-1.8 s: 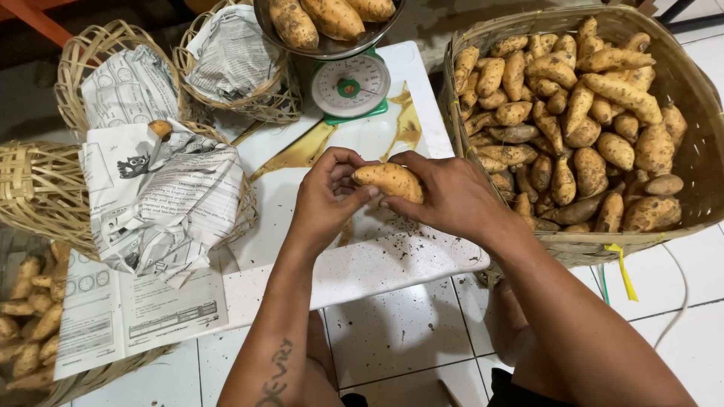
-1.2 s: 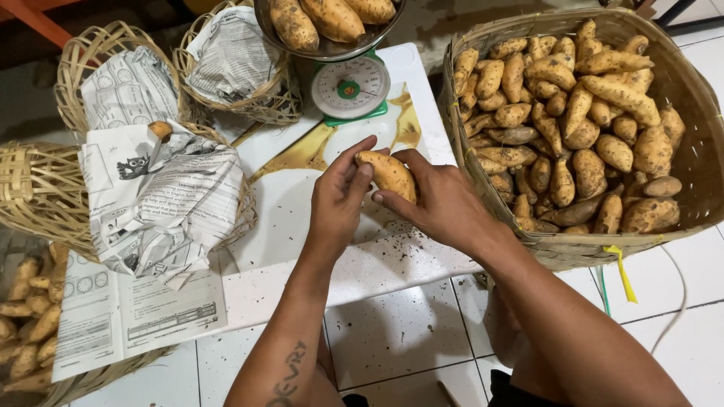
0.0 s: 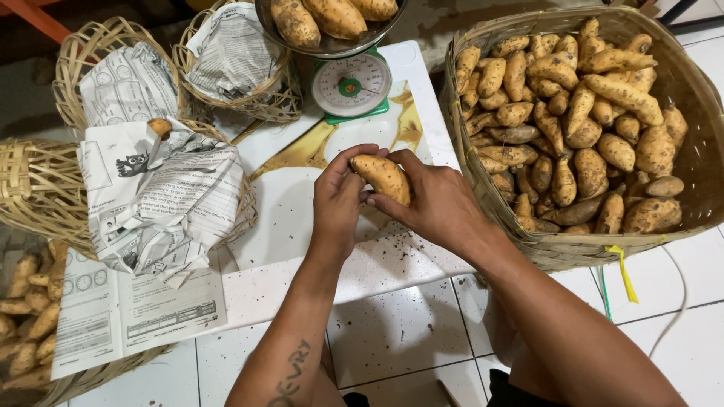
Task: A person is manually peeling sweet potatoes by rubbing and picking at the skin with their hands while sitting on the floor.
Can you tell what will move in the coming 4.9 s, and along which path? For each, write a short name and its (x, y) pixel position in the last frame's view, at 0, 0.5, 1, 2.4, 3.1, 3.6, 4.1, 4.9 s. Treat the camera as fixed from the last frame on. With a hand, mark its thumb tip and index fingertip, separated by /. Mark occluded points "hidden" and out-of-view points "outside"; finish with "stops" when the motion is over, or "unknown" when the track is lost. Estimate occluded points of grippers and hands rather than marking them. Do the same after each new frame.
left hand: (359, 181)/(374, 147) (360, 170)/(372, 138) (365, 160)/(372, 132) (361, 181)/(373, 138) (360, 177)/(374, 136) (359, 183)/(374, 143) (338, 161)/(349, 155) (365, 167)/(390, 151)
right hand: (378, 200)/(391, 164) (377, 197)/(390, 162) (377, 188)/(384, 163) (373, 193)/(380, 148) (373, 195)/(381, 148) (372, 195)/(379, 150) (373, 192)/(381, 147) (384, 170)/(383, 138)

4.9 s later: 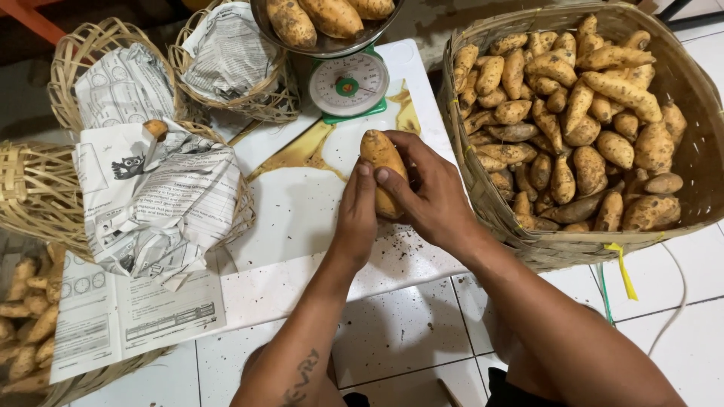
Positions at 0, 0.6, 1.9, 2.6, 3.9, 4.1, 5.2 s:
plump yellow sweet potato: (384, 172) (402, 186) (395, 185) (391, 185) (410, 186) (401, 175) (368, 192)
left hand: (362, 167)/(387, 151) (402, 174)/(407, 154) (389, 175)/(392, 166) (381, 173)/(394, 169) (416, 188)/(408, 172) (408, 176)/(387, 160) (397, 188)/(379, 166)
right hand: (381, 170)/(380, 138) (412, 142)/(384, 144) (408, 174)/(379, 147) (399, 167)/(371, 136) (438, 130)/(415, 151) (433, 129)/(412, 139) (368, 241)/(372, 217)

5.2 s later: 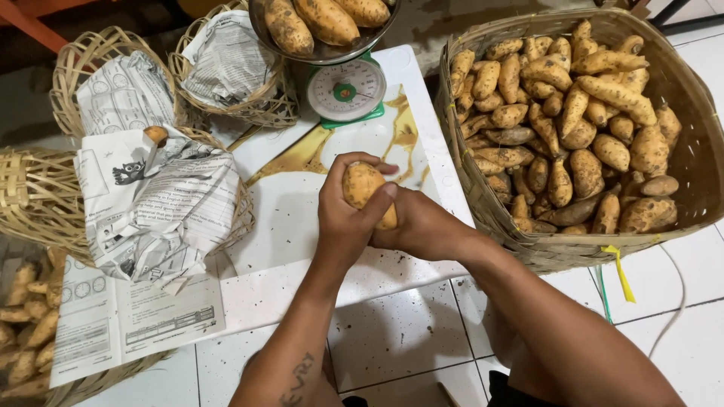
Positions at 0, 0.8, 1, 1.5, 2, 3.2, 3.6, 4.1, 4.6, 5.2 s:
plump yellow sweet potato: (368, 192) (373, 208) (357, 200) (367, 174) (362, 187) (376, 183) (397, 193) (387, 209) (377, 191) (363, 180)
left hand: (396, 188)/(379, 167) (351, 166)/(374, 183) (299, 167)/(351, 174) (352, 173)/(352, 145) (304, 188)/(353, 165) (340, 183)/(363, 162) (388, 190)/(386, 160) (374, 206)/(382, 174) (345, 197)/(359, 174) (384, 205)/(385, 171)
right hand: (368, 241)/(372, 217) (368, 252)/(373, 220) (368, 234)/(364, 182) (375, 188)/(373, 137) (351, 209)/(339, 161) (363, 193)/(352, 162) (415, 148)/(370, 154) (397, 167)/(366, 161) (368, 202)/(374, 142) (356, 190)/(355, 130)

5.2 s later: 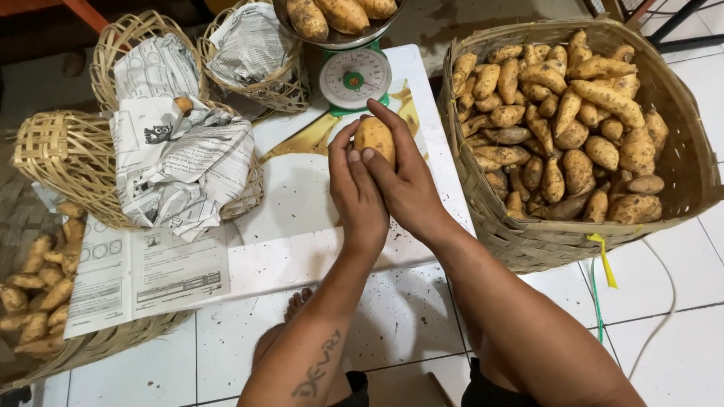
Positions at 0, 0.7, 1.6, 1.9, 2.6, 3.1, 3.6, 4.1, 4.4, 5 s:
plump yellow sweet potato: (374, 145) (392, 150) (353, 144) (391, 181) (400, 146) (387, 145) (388, 141) (347, 139) (349, 145) (405, 159)
left hand: (392, 165)/(394, 138) (363, 147)/(362, 140) (338, 143)/(343, 121) (382, 156)/(387, 135) (402, 164)/(378, 149) (386, 156)/(370, 145) (388, 160)/(368, 140) (333, 141)/(335, 138) (330, 147)/(346, 135) (411, 167)/(384, 153)
right hand: (367, 154)/(370, 102) (370, 146)/(377, 112) (363, 163)/(357, 116) (396, 127)/(364, 131) (421, 111)/(413, 111) (411, 111)/(399, 102) (411, 115)/(399, 101) (370, 155)/(353, 139) (356, 161)/(335, 124) (430, 104)/(413, 131)

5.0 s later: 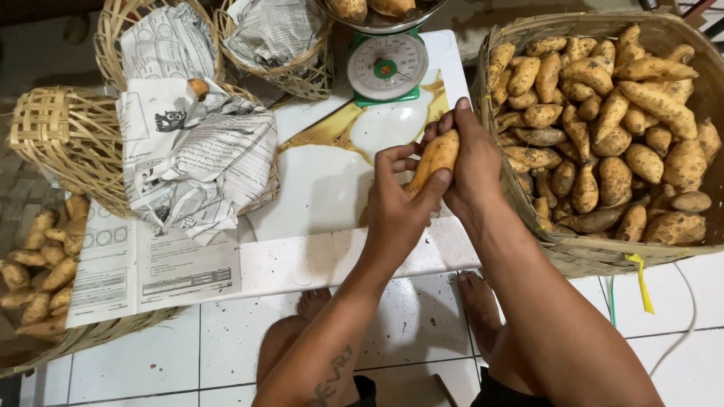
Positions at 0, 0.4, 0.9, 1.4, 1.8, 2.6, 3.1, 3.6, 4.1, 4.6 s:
plump yellow sweet potato: (436, 162) (367, 159) (421, 205) (392, 98) outside outside outside outside outside outside
left hand: (443, 172)/(411, 152) (355, 150)/(377, 145) (414, 170)/(423, 166) (411, 115)/(372, 63) outside outside outside outside outside outside
right hand: (468, 101)/(447, 131) (372, 187)/(346, 164) (425, 130)/(413, 101) (427, 95)/(415, 56) outside (340, 6)/outside (350, 12)/outside outside outside outside

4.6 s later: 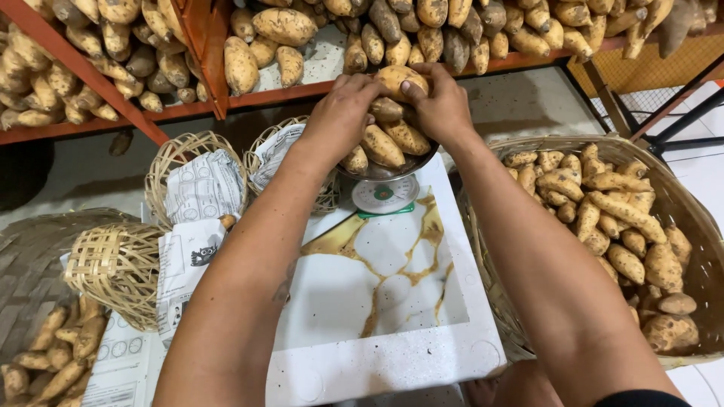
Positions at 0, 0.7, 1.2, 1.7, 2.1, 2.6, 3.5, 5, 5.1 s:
plump yellow sweet potato: (400, 83) (401, 87) (408, 91) (410, 92) (409, 96) (410, 97) (408, 97) (411, 104) (411, 104)
dirt-mottled long sweet potato: (379, 106) (376, 105) (374, 104) (375, 104) (374, 110) (375, 111) (374, 114) (397, 143) (397, 143)
left hand: (364, 115)/(383, 88) (364, 119)/(371, 77) (356, 111)/(329, 84) (349, 115)/(330, 101) (349, 120)/(330, 106) (346, 122)/(331, 108) (346, 116)/(329, 105) (405, 115)/(390, 80) (437, 131)/(426, 90)
right hand: (408, 88)/(417, 70) (410, 99)/(419, 74) (414, 119)/(435, 83) (417, 122)/(436, 88) (416, 123)/(434, 93) (422, 120)/(434, 86) (420, 113)/(434, 82) (424, 122)/(440, 80) (444, 137)/(457, 92)

